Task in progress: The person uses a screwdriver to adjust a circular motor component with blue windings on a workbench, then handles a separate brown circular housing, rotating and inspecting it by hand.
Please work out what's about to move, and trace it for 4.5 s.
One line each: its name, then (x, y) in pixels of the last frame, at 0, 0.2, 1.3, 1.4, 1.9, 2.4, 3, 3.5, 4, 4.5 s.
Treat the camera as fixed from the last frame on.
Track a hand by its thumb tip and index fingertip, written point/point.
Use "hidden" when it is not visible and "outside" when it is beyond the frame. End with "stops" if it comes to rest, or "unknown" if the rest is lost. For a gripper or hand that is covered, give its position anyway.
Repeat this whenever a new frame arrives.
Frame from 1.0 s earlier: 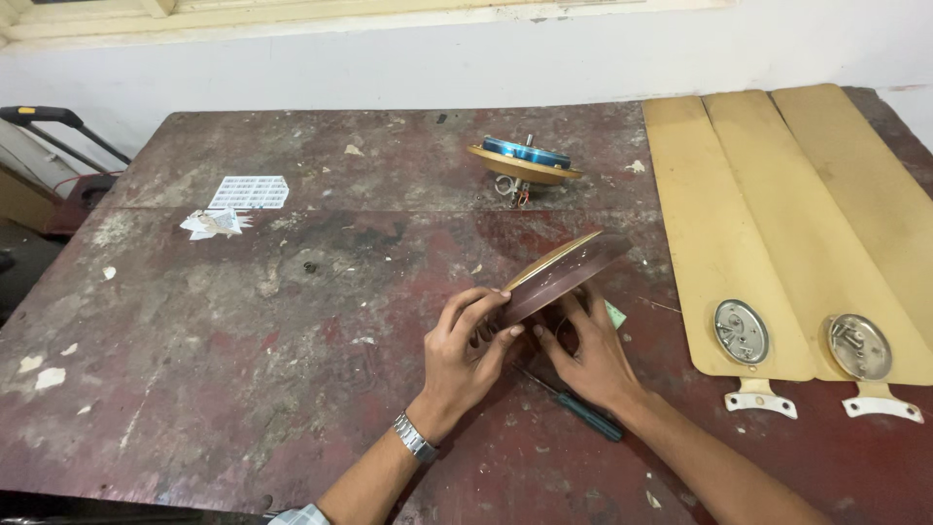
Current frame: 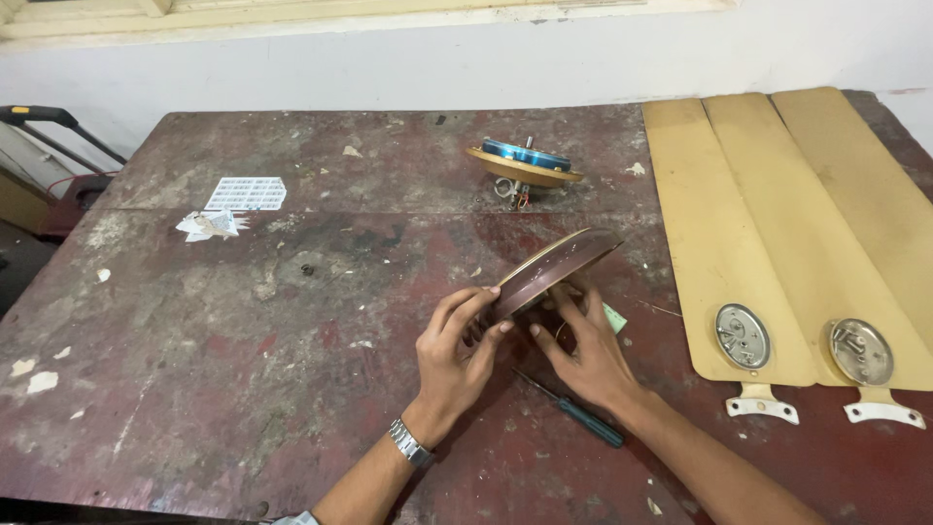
brown circular fan motor housing: (555, 274) (558, 276) (617, 265) (612, 266) (624, 250) (631, 246) (615, 236) stops
left hand: (506, 324)/(490, 289) (494, 315)/(487, 287) (480, 300)/(475, 279) (484, 303)/(479, 286) (506, 335)/(504, 328) (528, 371)/(529, 362) (535, 388)/(539, 377) (532, 383)/(538, 373) stops
right hand: (538, 331)/(550, 279) (552, 314)/(546, 327) (632, 296)/(611, 310) (632, 294)/(607, 312) (639, 282)/(611, 280) (645, 274)/(626, 260) (620, 259)/(615, 272) (618, 263)/(602, 250) (616, 263)/(596, 239) (619, 262)/(600, 246)

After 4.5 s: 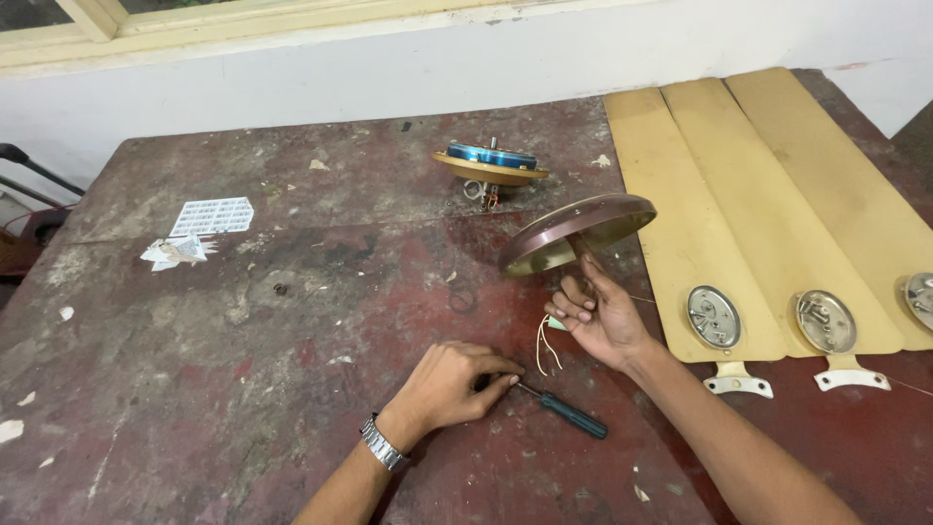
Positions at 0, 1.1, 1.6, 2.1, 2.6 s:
screwdriver with dark green handle: (558, 407) (558, 407) (565, 398) (560, 404) (563, 385)
right hand: (586, 257)/(567, 243) (593, 256)/(583, 280) (593, 255)/(581, 279) (592, 257)/(564, 256) (591, 254)/(554, 238)

